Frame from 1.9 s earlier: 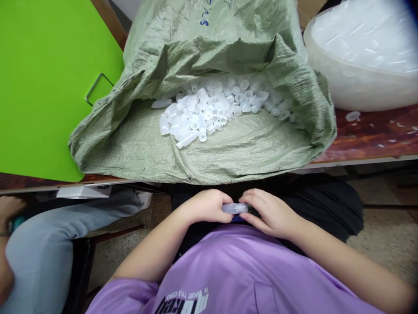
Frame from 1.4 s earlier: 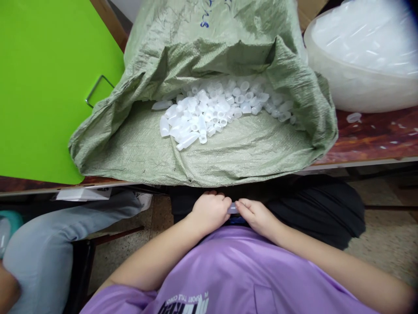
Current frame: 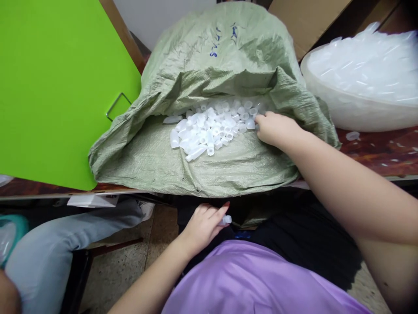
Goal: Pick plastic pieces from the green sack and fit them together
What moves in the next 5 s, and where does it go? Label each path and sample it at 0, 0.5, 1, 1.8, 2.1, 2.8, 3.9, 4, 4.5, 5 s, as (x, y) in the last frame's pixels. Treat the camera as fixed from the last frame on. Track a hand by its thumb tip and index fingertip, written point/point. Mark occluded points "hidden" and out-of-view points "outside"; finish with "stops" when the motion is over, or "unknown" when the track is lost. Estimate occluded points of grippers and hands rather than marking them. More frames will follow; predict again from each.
translucent plastic tube: (224, 221) (241, 213) (241, 218) (233, 234) (240, 227) (239, 226) hidden hidden hidden hidden
small translucent plastic cap: (257, 126) (253, 162) (254, 209) (254, 223) (254, 227) (250, 225) hidden hidden hidden hidden
left hand: (224, 225)/(227, 206) (250, 219)/(250, 216) (260, 234)/(250, 222) (238, 256)/(232, 248) (249, 248)/(238, 239) (250, 245)/(239, 237) unknown
right hand: (256, 130)/(257, 127) (251, 166)/(244, 156) (255, 215)/(244, 204) (263, 250)/(240, 247) (252, 220)/(250, 228) (249, 230)/(242, 220) (256, 200)/(248, 204) (258, 200)/(250, 203) (263, 154)/(259, 151) (231, 140)/(230, 136)

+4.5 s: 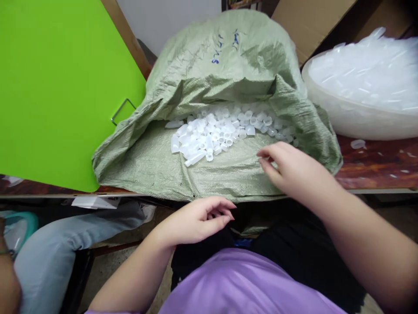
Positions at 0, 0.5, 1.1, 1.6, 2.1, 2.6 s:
translucent plastic tube: (195, 159) (197, 156) (210, 179) (229, 219) (239, 226) (242, 227)
small translucent plastic cap: hidden (231, 139) (241, 179) (248, 227) (256, 230) (257, 229)
left hand: (229, 220)/(235, 210) (196, 164)/(193, 159) (214, 182)/(205, 170) (231, 198)/(229, 224) (239, 207)/(235, 239) (242, 208)/(235, 239)
right hand: (261, 161)/(257, 158) (231, 145)/(231, 141) (238, 189)/(234, 169) (255, 236)/(241, 226) (258, 230)/(251, 226) (253, 231)/(257, 234)

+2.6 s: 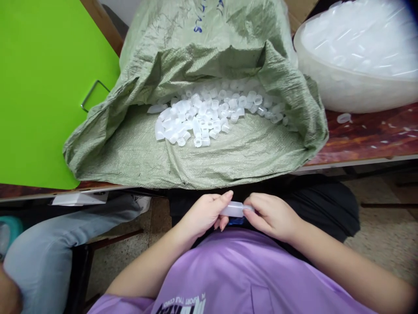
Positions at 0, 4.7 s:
left hand: (232, 191)/(227, 221) (204, 203)/(207, 197)
right hand: (244, 212)/(247, 214) (243, 146)/(234, 146)

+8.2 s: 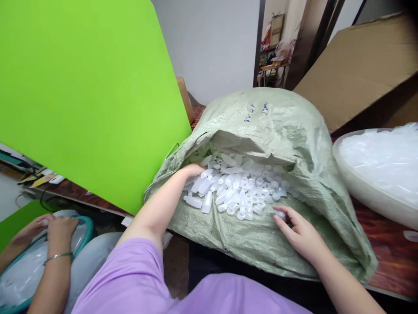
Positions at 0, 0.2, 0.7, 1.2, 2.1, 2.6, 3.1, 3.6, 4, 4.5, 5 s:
translucent plastic tube: (193, 201) (193, 201) (185, 204) (216, 201) (313, 215) (266, 233) (242, 239) (233, 246) (211, 208) (202, 199) (218, 225)
small translucent plastic cap: (280, 215) (284, 213) (286, 223) (268, 231) (276, 225) (271, 250) (257, 249) (236, 228) (224, 215) (226, 225) (228, 238)
translucent plastic tube: hidden hidden hidden hidden (207, 201) (207, 201) (207, 201) (207, 201) (207, 201) (206, 199) (236, 232)
small translucent plastic cap: hidden hidden hidden hidden hidden hidden hidden hidden hidden (261, 209) (246, 226)
right hand: (275, 218)/(274, 210) (278, 217)/(278, 208) (280, 230)/(278, 217) (269, 240)/(263, 227) (275, 237)/(270, 228) (269, 242)/(265, 247) (252, 249)/(253, 248) (242, 251)/(255, 261) (244, 217)/(245, 214) (258, 214)/(256, 206) (247, 235)/(239, 224)

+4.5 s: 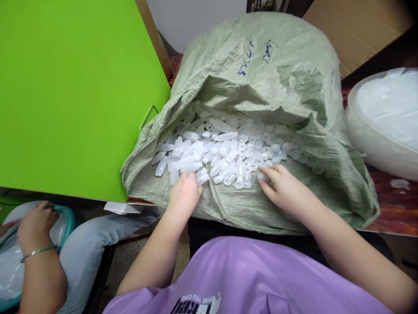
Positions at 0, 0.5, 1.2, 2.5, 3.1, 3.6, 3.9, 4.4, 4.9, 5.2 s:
translucent plastic tube: (201, 178) (225, 211) (233, 212) (237, 219) (196, 193) (184, 197) (199, 214) (240, 228) (242, 227) (243, 230)
small translucent plastic cap: (227, 199) (232, 212) hidden hidden hidden hidden hidden hidden hidden hidden
translucent plastic tube: (200, 173) (239, 204) (248, 208) (238, 208) (225, 208) (214, 207) (208, 207) (247, 226) (250, 225) (251, 227)
small translucent plastic cap: (263, 175) (255, 199) (261, 207) hidden hidden hidden hidden hidden hidden hidden
translucent plastic tube: hidden (195, 180) (195, 180) (195, 180) (195, 178) (184, 183) (200, 188) (243, 201) (246, 201) (247, 201)
small translucent plastic cap: hidden hidden hidden hidden (249, 187) (254, 190) (246, 194) (249, 200) (255, 201) (256, 200)
left hand: (198, 186)/(195, 179) (237, 215)/(240, 198) (243, 220)/(248, 202) (225, 220)/(235, 206) (188, 196)/(196, 188) (183, 200)/(188, 193) (199, 209)/(205, 199) (237, 225)/(240, 220) (241, 227)/(242, 220) (241, 226)/(240, 219)
right hand: (260, 182)/(256, 173) (256, 209)/(246, 198) (262, 213)/(256, 204) (243, 200)/(246, 210) (246, 190)/(248, 185) (251, 197)/(251, 188) (246, 201)/(241, 190) (262, 210)/(245, 205) (253, 201)/(256, 204) (257, 205)/(256, 202)

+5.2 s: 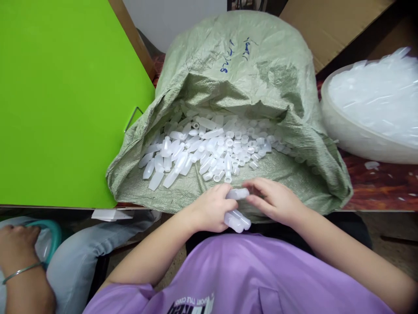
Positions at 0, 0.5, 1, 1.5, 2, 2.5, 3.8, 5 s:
translucent plastic tube: (234, 222) (228, 224) (193, 212) (179, 196) (184, 216) (192, 217) (197, 182) (199, 179)
translucent plastic tube: (242, 219) (238, 220) (204, 207) (188, 196) (195, 212) (202, 216) (208, 178) (208, 175)
translucent plastic tube: (235, 194) (228, 195) (190, 185) (189, 190) (187, 194) (197, 197) hidden hidden
small translucent plastic cap: (244, 193) (237, 194) (198, 182) hidden hidden hidden hidden hidden
translucent plastic tube: hidden hidden hidden (181, 179) (184, 185) (194, 183) (225, 189) (222, 196)
small translucent plastic cap: hidden hidden hidden (236, 172) (243, 171) (235, 173) (237, 183) (240, 196)
left hand: (232, 219)/(231, 212) (226, 221)/(225, 214) (195, 212)/(200, 203) (179, 201)/(187, 192) (185, 214)/(195, 204) (194, 216)/(205, 206) (221, 189)/(219, 179) (223, 184)/(221, 178)
right hand: (245, 197)/(245, 194) (238, 198)/(232, 192) (233, 187)/(230, 177) (237, 176)/(234, 170) (245, 174)/(235, 170) (238, 177)/(230, 172) (235, 187)/(232, 179) (238, 202)/(233, 192)

